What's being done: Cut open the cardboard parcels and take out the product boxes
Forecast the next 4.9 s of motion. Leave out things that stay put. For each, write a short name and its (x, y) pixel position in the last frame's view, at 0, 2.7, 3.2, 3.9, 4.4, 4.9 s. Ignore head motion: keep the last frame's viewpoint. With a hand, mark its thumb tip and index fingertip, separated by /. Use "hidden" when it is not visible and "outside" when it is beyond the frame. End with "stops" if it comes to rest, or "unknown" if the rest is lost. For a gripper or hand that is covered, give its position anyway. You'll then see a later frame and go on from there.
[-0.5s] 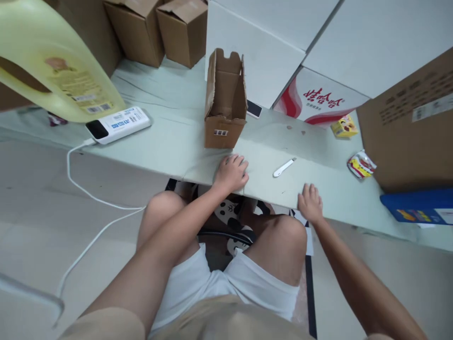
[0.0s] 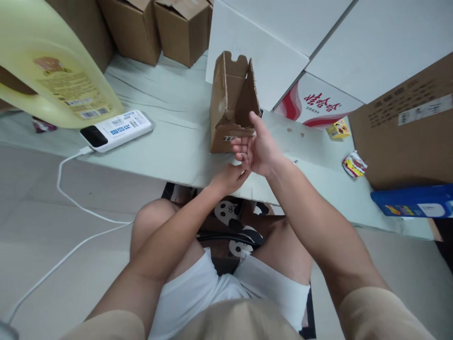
cardboard parcel with two tape strips: (132, 28) (132, 28) (132, 28) (136, 45) (219, 123) (230, 124)
left hand: (247, 170)/(246, 173) (245, 143)/(235, 155) (228, 137)/(222, 149) (203, 129)/(197, 145) (191, 111)/(182, 100) (211, 112)/(196, 106)
right hand: (250, 113)/(235, 141) (313, 159)/(314, 161) (181, 73)/(178, 61) (160, 66)/(151, 38) (282, 243)/(269, 235) (259, 308)/(263, 302)

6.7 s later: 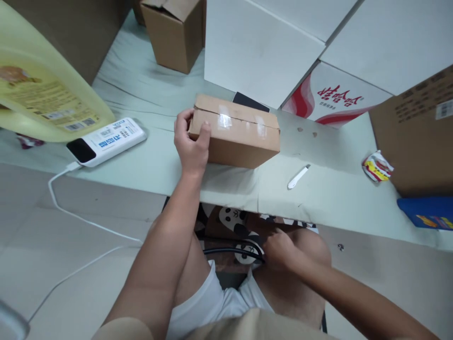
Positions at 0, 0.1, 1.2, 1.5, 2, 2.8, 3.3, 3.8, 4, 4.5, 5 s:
cardboard parcel with two tape strips: (237, 132) (238, 131) (279, 159) (279, 160) (280, 161) (279, 161) (280, 161) (284, 161) (286, 161) (278, 165) (286, 164)
white utility knife: (299, 177) (299, 177) (333, 176) (319, 184) (320, 178) (324, 179) (337, 184) (354, 175) (368, 158) (318, 164) (342, 164)
left hand: (210, 122)/(197, 112) (209, 122)/(198, 113) (254, 162)/(245, 144) (252, 162)/(243, 144) (250, 165)/(243, 144) (250, 164)/(241, 143) (251, 160)/(245, 144) (248, 156)/(247, 142) (246, 154)/(245, 141) (242, 143)/(223, 145) (224, 155)/(241, 157)

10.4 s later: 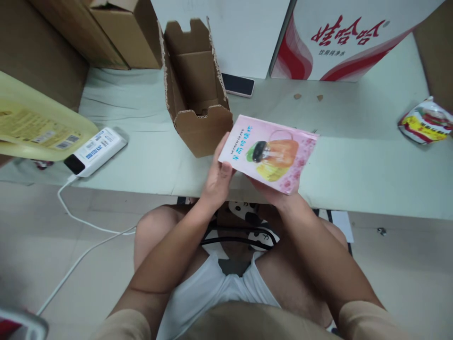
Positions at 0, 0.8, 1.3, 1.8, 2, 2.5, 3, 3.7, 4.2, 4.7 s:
pink product box: (269, 153) (290, 177) hidden hidden outside (400, 150) (403, 66) (398, 69) hidden hidden
left hand: (227, 168)/(231, 131) (256, 168)/(229, 131) unknown

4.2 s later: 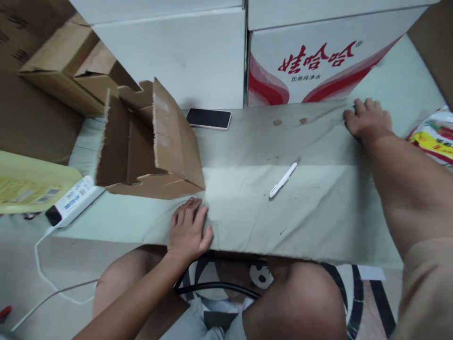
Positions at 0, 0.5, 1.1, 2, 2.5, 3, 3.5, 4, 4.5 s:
cardboard parcel with two tape strips: (151, 144) (151, 144) (151, 144) (311, 131) outside (413, 66) stops
white utility knife: (284, 179) (284, 179) (284, 179) (284, 179) (284, 179) (284, 179) (284, 179) (257, 175) hidden
left hand: (207, 224)/(207, 207) (212, 225)/(213, 208) (211, 211)/(221, 220) (223, 224)/(234, 226) (236, 204)/(243, 206) (239, 204)/(246, 208) (220, 211)/(228, 214) (167, 209)/(169, 214) (142, 195)/(137, 202)
right hand: (346, 110)/(354, 103) (349, 201)/(353, 183) (301, 234)/(305, 250) (402, 252)/outside outside (349, 141)/(339, 137) (315, 223)/(322, 206) (241, 193)/(250, 191) unknown

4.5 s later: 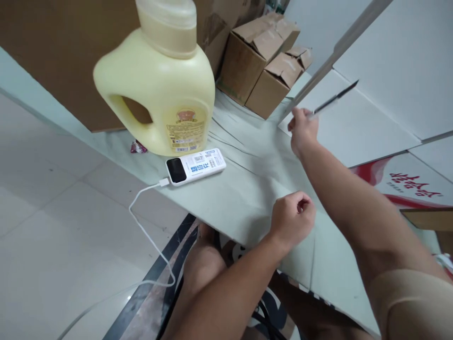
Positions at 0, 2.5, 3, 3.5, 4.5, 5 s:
taped cardboard parcel: (275, 85) (250, 135) (289, 208) (310, 228) (324, 227) (325, 226)
white utility knife: hidden (360, 241) outside outside outside outside
left hand: (310, 206)/(312, 211) (325, 148)/(300, 139) (378, 241)/(355, 209) (383, 252)/(366, 218) (373, 247)/(350, 212) (369, 246)/(346, 211)

